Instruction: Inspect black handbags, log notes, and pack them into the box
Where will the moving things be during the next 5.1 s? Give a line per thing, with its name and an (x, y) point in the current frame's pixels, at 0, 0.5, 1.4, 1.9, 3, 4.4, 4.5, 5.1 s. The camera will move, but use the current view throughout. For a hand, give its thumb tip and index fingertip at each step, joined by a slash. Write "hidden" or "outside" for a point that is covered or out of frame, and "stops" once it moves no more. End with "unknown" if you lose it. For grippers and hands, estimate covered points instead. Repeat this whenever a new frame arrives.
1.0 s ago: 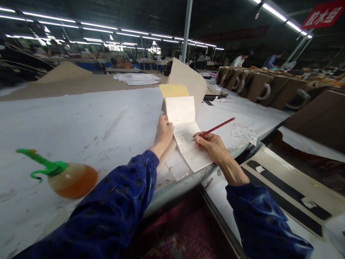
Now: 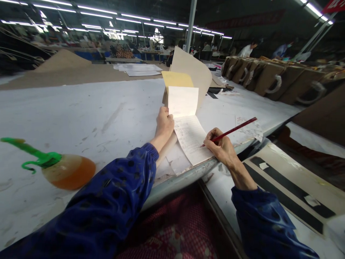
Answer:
yellow-covered notebook: (186, 120) (185, 120) (185, 121) (186, 120) (189, 120) (201, 143) (202, 143) (224, 116)
red pencil: (230, 132) (227, 133) (226, 132) (227, 132) (271, 144) hidden hidden (202, 122)
large beige panel: (194, 75) (196, 76) (195, 74) (196, 74) (180, 58) (183, 89) (184, 89) (188, 92)
left hand: (170, 117)/(170, 112) (170, 118)/(170, 112) (171, 118)/(171, 112) (170, 117)/(171, 112) (169, 117)/(171, 114) (178, 122)/(185, 121) (178, 121)/(185, 120) (172, 114)/(169, 99)
right hand: (205, 141)/(209, 141) (203, 143)/(206, 143) (204, 144)/(207, 143) (205, 143)/(207, 142) (243, 138)/(241, 137) (215, 113)/(214, 110) (210, 125)/(216, 110) (238, 112)/(247, 104)

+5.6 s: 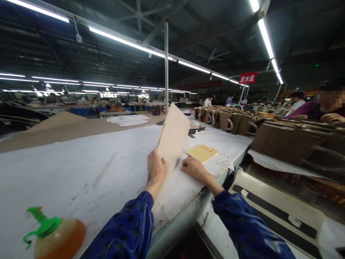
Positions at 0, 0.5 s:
large beige panel: (172, 142) (189, 186)
left hand: (161, 159)/(158, 148) (191, 159)/(186, 149)
right hand: (181, 168)/(182, 166) (217, 184)/(220, 183)

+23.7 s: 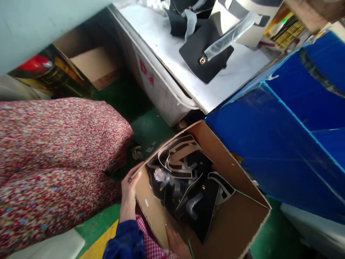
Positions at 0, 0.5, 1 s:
open cardboard box: (199, 194) (188, 183) (183, 179)
right hand: (167, 252)/(161, 225) (207, 195)/(194, 184) (211, 226)/(196, 207)

